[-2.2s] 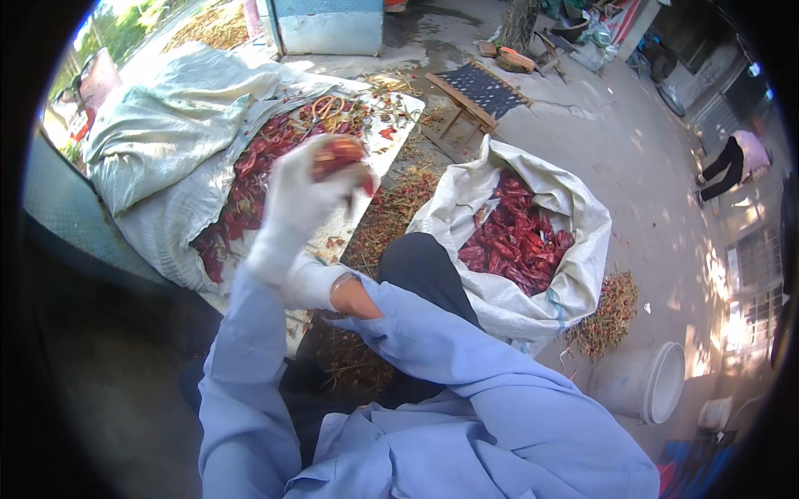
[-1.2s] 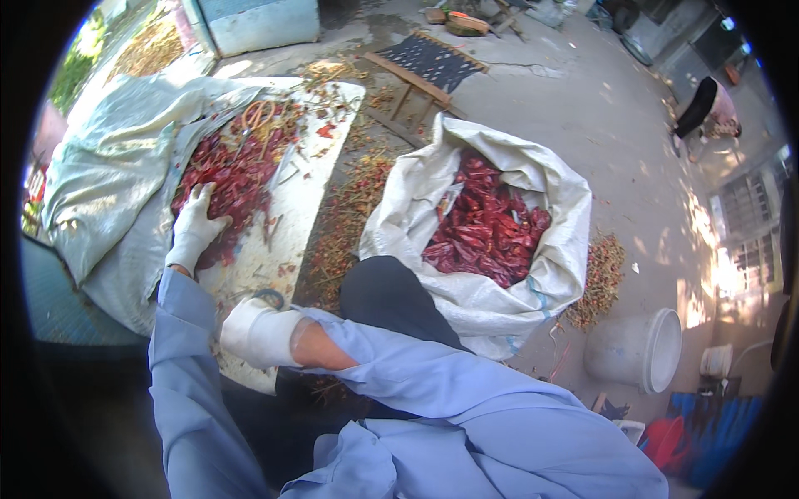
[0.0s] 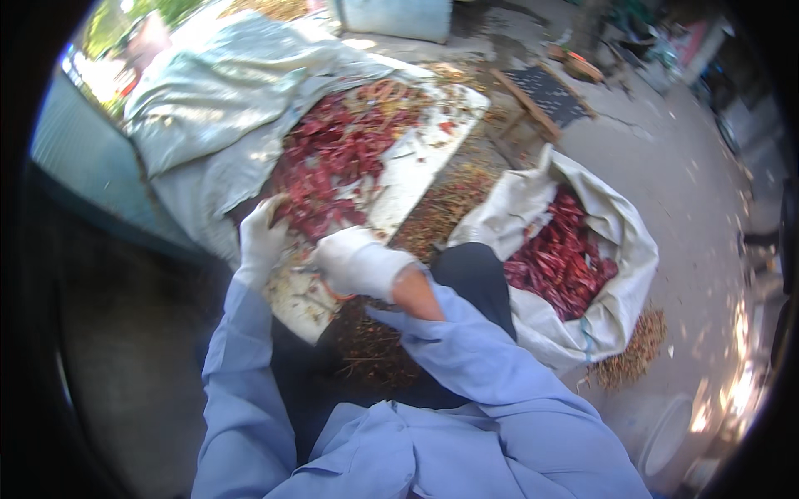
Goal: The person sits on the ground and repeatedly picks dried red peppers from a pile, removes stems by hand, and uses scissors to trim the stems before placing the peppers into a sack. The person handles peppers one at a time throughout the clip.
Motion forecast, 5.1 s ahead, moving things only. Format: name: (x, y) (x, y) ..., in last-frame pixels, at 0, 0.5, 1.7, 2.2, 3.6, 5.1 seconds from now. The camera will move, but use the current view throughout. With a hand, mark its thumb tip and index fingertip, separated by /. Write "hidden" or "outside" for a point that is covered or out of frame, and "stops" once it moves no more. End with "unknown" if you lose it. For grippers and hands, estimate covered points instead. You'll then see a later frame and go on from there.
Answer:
handful of dried red peppers: hidden (283, 207) (297, 225) (297, 231) (252, 245) (282, 244)
left hand: (284, 218)/(284, 198) (249, 203)/(244, 181) (304, 235)/(291, 209) (312, 240)/(309, 231) (267, 248)/(264, 238) (295, 247)/(291, 229)
right hand: (332, 276)/(331, 271) (309, 218)/(317, 197) (302, 215)/(304, 212) (299, 210)/(295, 209) (319, 282)/(320, 273) (294, 232)/(293, 227)

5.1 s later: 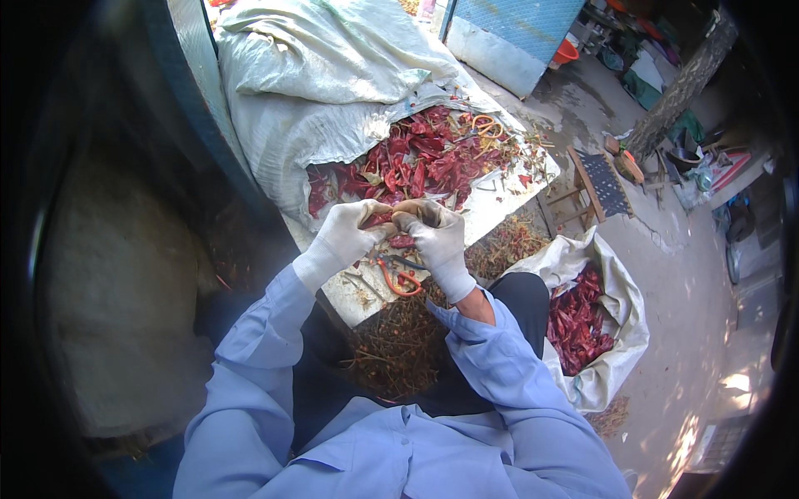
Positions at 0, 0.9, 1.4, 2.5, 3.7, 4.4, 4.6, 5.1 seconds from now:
handful of dried red peppers: (380, 220) (388, 235) (369, 223) (384, 219) (385, 231) (361, 193) (351, 189) (352, 192)
left hand: (393, 228)/(391, 210) (399, 249)/(397, 239) (379, 233)/(382, 217) (392, 229)/(387, 209) (400, 238)/(399, 232) (377, 198)/(381, 196) (373, 190)/(377, 188) (373, 192)/(371, 186)
right hand: (401, 215)/(399, 210) (424, 207)/(417, 208) (411, 244)/(411, 235) (406, 215)/(401, 208) (411, 226)/(404, 220) (426, 212)/(426, 218) (422, 227)/(424, 218) (418, 223)/(420, 218)

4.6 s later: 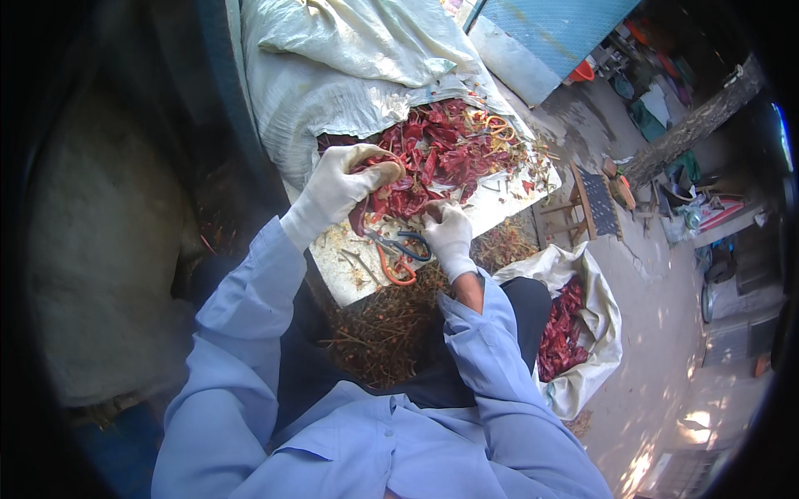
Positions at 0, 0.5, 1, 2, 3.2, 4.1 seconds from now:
handful of dried red peppers: (372, 165) (369, 168) (373, 175) (376, 174) (389, 187) (394, 190)
left hand: (396, 170)/(398, 168) (392, 172)/(389, 165) (395, 181)/(388, 176) (391, 184)/(386, 175) (403, 201)/(396, 185) (411, 205)/(411, 190)
right hand: (425, 215)/(428, 206) (420, 210)/(422, 206) (419, 197)/(425, 194) (408, 203)/(412, 197) (412, 184)/(410, 178) (417, 182)/(414, 178)

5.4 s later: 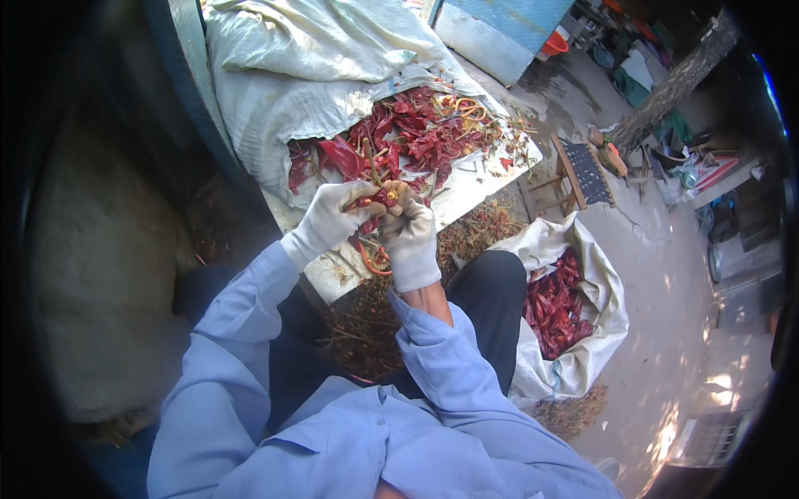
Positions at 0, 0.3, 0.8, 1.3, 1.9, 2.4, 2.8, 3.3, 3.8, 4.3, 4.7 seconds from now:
handful of dried red peppers: (378, 198) (373, 200) (369, 222) (372, 164) hidden hidden hidden hidden hidden hidden hidden
handful of dried red peppers: hidden hidden hidden hidden hidden hidden (337, 193) (364, 207) (370, 209) (374, 215) (379, 227)
left hand: (379, 211)/(377, 189) (381, 212)/(383, 203) (372, 237)/(373, 224) (396, 170)/(397, 154) (548, 204)/(551, 192) (313, 192)/(320, 183) (342, 200)/(333, 190) (355, 214)/(363, 194) (367, 219)/(376, 197) (381, 226)/(368, 220) (377, 240)/(365, 230)
right hand: (404, 191)/(393, 184) (408, 186)/(398, 187) (394, 204)/(382, 209) (378, 207)/(371, 203) (361, 215)/(359, 214) (407, 205)/(400, 204) (390, 216)/(383, 216) (368, 208)/(371, 193) (379, 208)/(378, 199) (384, 206)/(383, 200) (396, 204)/(388, 206)

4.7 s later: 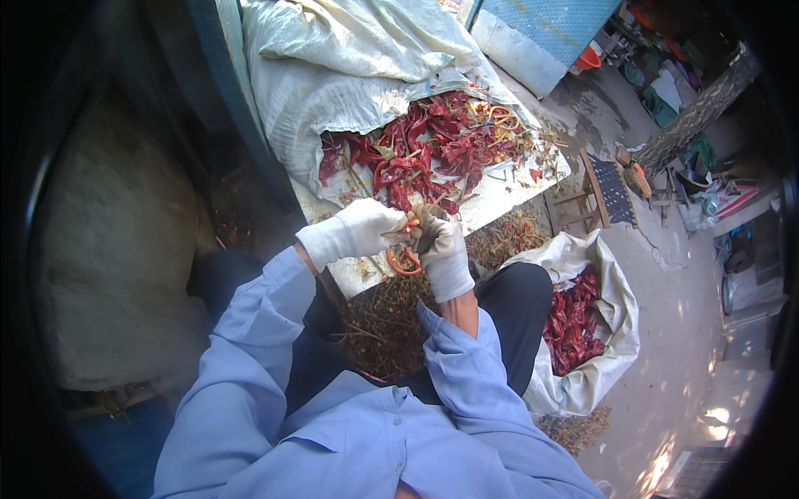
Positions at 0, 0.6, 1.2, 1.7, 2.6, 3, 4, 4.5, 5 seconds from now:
handful of dried red peppers: (407, 226) (363, 167) (361, 166) (385, 192) (383, 197) (381, 201) (358, 166) (363, 180) (369, 177)
left hand: (405, 239)/(393, 228) (386, 182)/(379, 172) (375, 171)/(370, 165) (378, 201)/(383, 185) (393, 208)/(395, 190) (391, 213)/(394, 194) (375, 172)/(372, 168) (376, 184)/(367, 170) (380, 185)/(380, 179)
right hand: (427, 205)/(418, 206) (416, 209)/(421, 209) (402, 207)/(407, 205) (406, 192)/(402, 185) (405, 191)/(404, 186) (413, 186)/(408, 187) (388, 220)/(386, 211) (385, 206)/(383, 191) (401, 190)/(399, 172)

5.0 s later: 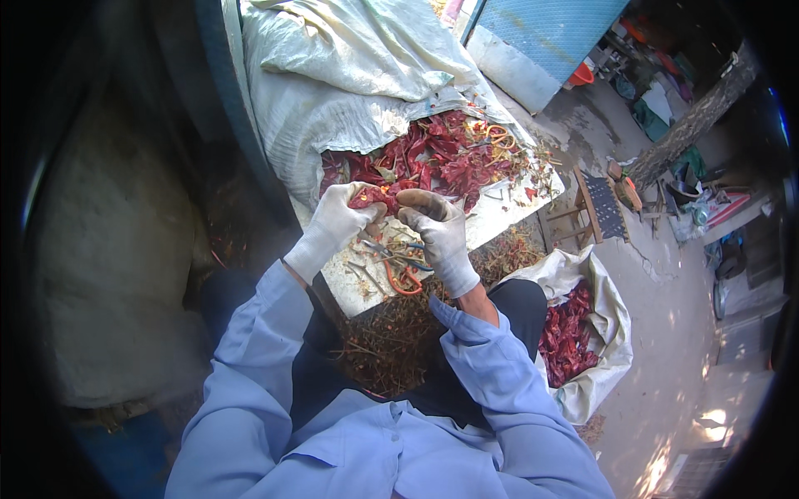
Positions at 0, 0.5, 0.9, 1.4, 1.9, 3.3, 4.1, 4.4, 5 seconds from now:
handful of dried red peppers: (372, 198) (383, 213) (383, 216) (342, 192) (353, 188) (373, 209) (386, 238) (376, 208) (382, 205)
left hand: (383, 206)/(382, 201) (397, 225)/(389, 203) (396, 228)/(397, 222) (357, 203)/(360, 196) (365, 198)/(363, 184) (390, 224)/(388, 205) (393, 246)/(399, 228) (391, 220)/(381, 201) (391, 218)/(382, 199)
right hand: (404, 213)/(402, 194) (411, 210)/(405, 200) (416, 210)/(411, 201) (411, 216)/(412, 212) (387, 201)/(395, 216) (399, 211)/(394, 203) (448, 204)/(435, 205) (458, 228)/(460, 221) (446, 216)/(450, 204)

